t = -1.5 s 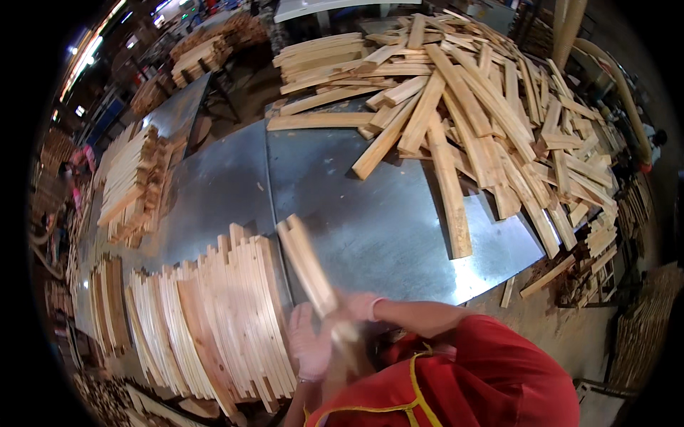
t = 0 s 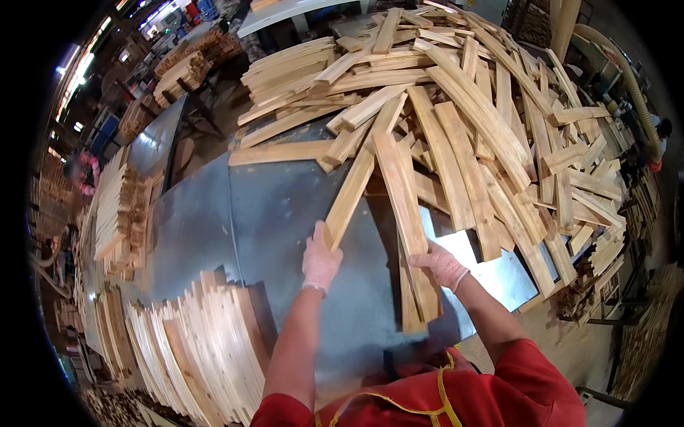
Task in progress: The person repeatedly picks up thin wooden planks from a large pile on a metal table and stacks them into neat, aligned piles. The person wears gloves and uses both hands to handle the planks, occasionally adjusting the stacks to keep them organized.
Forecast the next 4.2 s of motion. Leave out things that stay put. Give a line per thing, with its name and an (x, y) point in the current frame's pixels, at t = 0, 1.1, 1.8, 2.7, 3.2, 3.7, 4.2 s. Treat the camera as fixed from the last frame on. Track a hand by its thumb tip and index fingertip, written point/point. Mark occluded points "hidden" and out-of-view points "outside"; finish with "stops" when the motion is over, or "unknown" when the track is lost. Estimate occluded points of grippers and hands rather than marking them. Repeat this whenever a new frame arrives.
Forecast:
pair of wooden planks: (407, 226) (273, 335) (276, 350) hidden hidden hidden hidden
pair of wooden planks: (449, 162) (449, 162) (426, 188) (273, 333) (281, 331) (276, 350) (274, 334)
pair of wide wooden planks: hidden hidden hidden hidden (429, 176) (440, 197) (448, 125)
left hand: (333, 251)/(316, 224) (293, 394)/(268, 390) (374, 335)/(353, 310) (316, 386)/(290, 375) (319, 391)/(295, 375) (300, 406)/(273, 391) (301, 387)/(272, 380)
right hand: (408, 264)/(409, 244) (409, 241)/(409, 220) (435, 261)/(453, 223) (299, 363)/(291, 354) (451, 156)/(438, 134) (443, 185)/(425, 181) (493, 195)/(484, 173)

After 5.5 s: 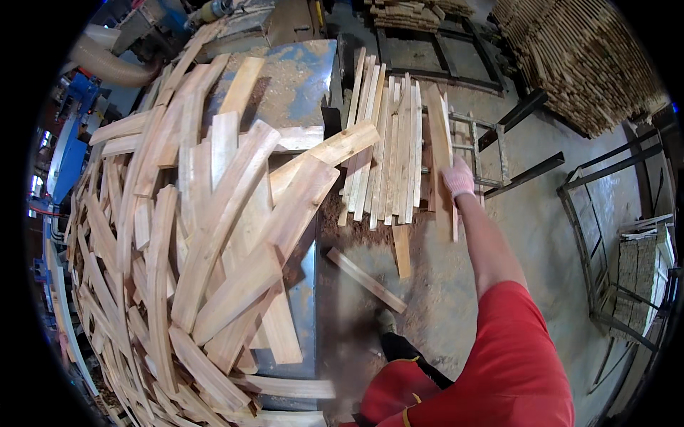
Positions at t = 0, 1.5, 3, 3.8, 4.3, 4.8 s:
pair of wide wooden planks: (442, 160) hidden (448, 130) hidden hidden hidden
flat wooden plank: hidden (245, 409) hidden hidden outside outside
left hand: outside outside (331, 115)/(326, 132) (267, 361)/(250, 342) outside outside
right hand: (446, 167)/(452, 160) outside/(326, 414) (537, 180)/(544, 172) (390, 370)/(381, 368) outside outside

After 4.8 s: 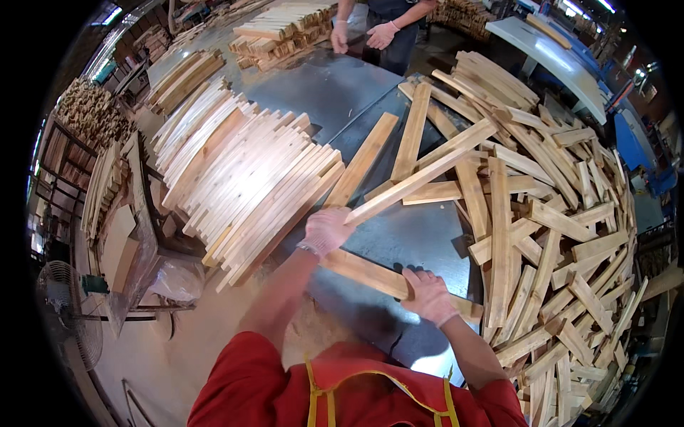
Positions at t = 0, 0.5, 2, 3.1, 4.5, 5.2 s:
long thin wooden plank: (408, 185) (361, 175) (445, 170) (333, 222) hidden hidden
flat wooden plank: (393, 283) (453, 267) (497, 249) hidden hidden hidden
flat wooden plank: (361, 161) (361, 161) (426, 155) (327, 213) hidden hidden
pair of wooden planks: hidden hidden hidden (508, 233) (353, 255) (333, 254)
left hand: (352, 228)/(343, 218) (336, 236)/(324, 205) (394, 222)/(387, 186) (374, 247)/(382, 214) (301, 305)/(303, 292) (376, 333)/(389, 305)
right hand: (404, 305)/(409, 272) (442, 271)/(449, 260) (498, 240)/(510, 235) (499, 227)/(525, 227) (324, 302)/(354, 285) (498, 342)/(525, 344)

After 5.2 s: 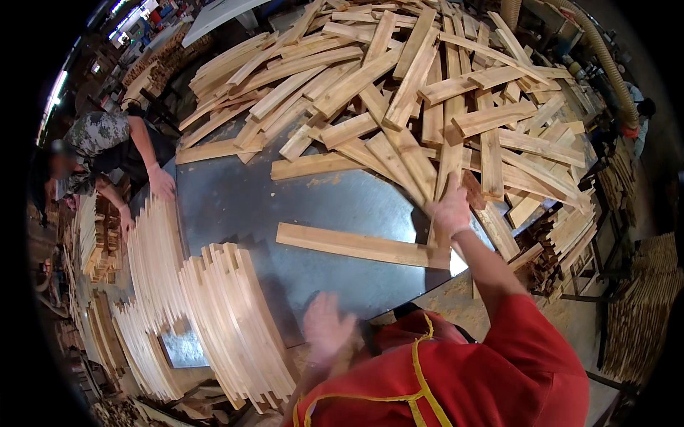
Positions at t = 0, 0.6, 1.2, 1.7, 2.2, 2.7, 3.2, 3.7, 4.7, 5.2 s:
knotted wooden plank: (361, 246) (361, 246) (361, 246) (361, 246) (361, 246) (361, 246) (361, 246) (361, 246) (361, 246) (358, 292)
knotted wooden plank: hidden (312, 261) (258, 325) (258, 325) hidden hidden hidden hidden hidden hidden
thin wooden plank: (447, 192) (342, 261) (265, 314) (265, 314) hidden hidden hidden hidden hidden hidden
flat wooden plank: hidden hidden (331, 252) (278, 303) (277, 304) (277, 304) hidden hidden hidden hidden
pair of thin wooden planks: hidden hidden (389, 171) (389, 171) (369, 155) (329, 257) (300, 299) (285, 299) hidden hidden
pale wooden plank: hidden hidden hidden hidden hidden hidden (410, 133) (421, 123) (287, 283) (289, 291)
left hand: (349, 319)/(328, 295) (342, 302)/(341, 293) (304, 353)/(277, 343) (306, 347)/(277, 331) (298, 350)/(278, 333) (332, 337)/(302, 319) (344, 359)/(316, 343) (339, 336)/(314, 314) (321, 349)/(299, 336) (328, 352)/(301, 337)
right hand: (429, 206)/(453, 176) (362, 329)/(365, 286) (336, 293)/(332, 261) (302, 316)/(301, 303) (380, 174)/(373, 142) (338, 274)/(343, 245) (301, 302)/(314, 292) (394, 156)/(397, 127) (296, 165)/(299, 160) (355, 285)/(356, 263)

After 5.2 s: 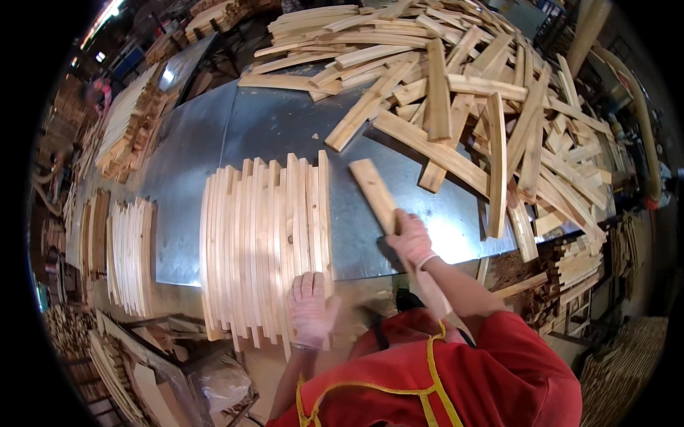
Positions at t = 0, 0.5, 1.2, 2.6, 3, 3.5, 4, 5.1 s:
knotted wooden plank: (400, 237) (327, 223) hidden hidden hidden hidden hidden hidden
pale wooden plank: (497, 162) (501, 146) (355, 202) (341, 223) (341, 223) hidden hidden hidden
pair of wooden planks: hidden hidden hidden (423, 164) (391, 218) (352, 232) (348, 226) hidden
wide wooden plank: hidden hidden hidden (463, 164) (463, 164) (434, 181) (369, 215) (368, 234)
left hand: (337, 299)/(317, 275) (342, 295)/(323, 265) (367, 256)/(351, 238) (353, 295)/(342, 267) (369, 289)/(345, 264) (373, 287)/(359, 260) (377, 285)/(360, 257) (387, 286)/(371, 255)
right hand: (388, 239)/(395, 220) (470, 168)/(481, 159) (435, 121)/(433, 126) (430, 175)/(423, 145) (388, 231)/(395, 209) (431, 215)/(442, 188) (393, 170)/(397, 167) (402, 217)/(401, 214)

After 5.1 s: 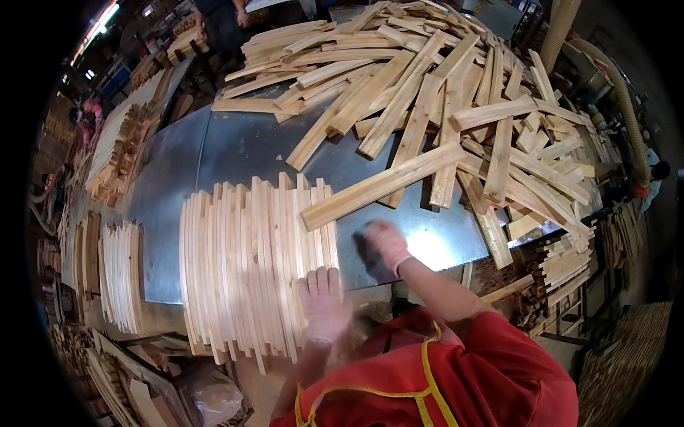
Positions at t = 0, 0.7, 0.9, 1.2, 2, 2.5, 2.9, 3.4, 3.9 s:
flat wooden plank: (382, 185) (351, 226) (353, 249) (353, 255) (333, 245) hidden hidden hidden hidden
pair of wooden planks: (449, 144) (449, 144) (444, 143) (445, 171) (347, 240) (344, 248) hidden hidden hidden
knotted wooden plank: (411, 139) (411, 139) (411, 139) (411, 139) (401, 136) (402, 215) (398, 224) (365, 271) (355, 275)
pair of thin wooden planks: hidden hidden hidden hidden hidden hidden (510, 159) (384, 257) (376, 259)
row of aligned wooden planks: (256, 267) (256, 267) (256, 267) (256, 267) (256, 267) (256, 267) (256, 267) (256, 267) (288, 284)
left hand: (351, 301)/(332, 272) (376, 279)/(348, 248) (374, 285)/(350, 263) (374, 288)/(366, 271) (365, 297)/(344, 269) (403, 290)/(382, 261) (403, 292)/(383, 268) (374, 333)/(357, 317) (366, 350)/(372, 346)
right hand: (365, 232)/(366, 229) (392, 187)/(393, 177) (434, 132)/(457, 119) (436, 170)/(457, 149) (388, 157)/(392, 158) (475, 167)/(486, 146) (513, 184)/(516, 175) (394, 305)/(392, 274) (371, 262)/(375, 240)

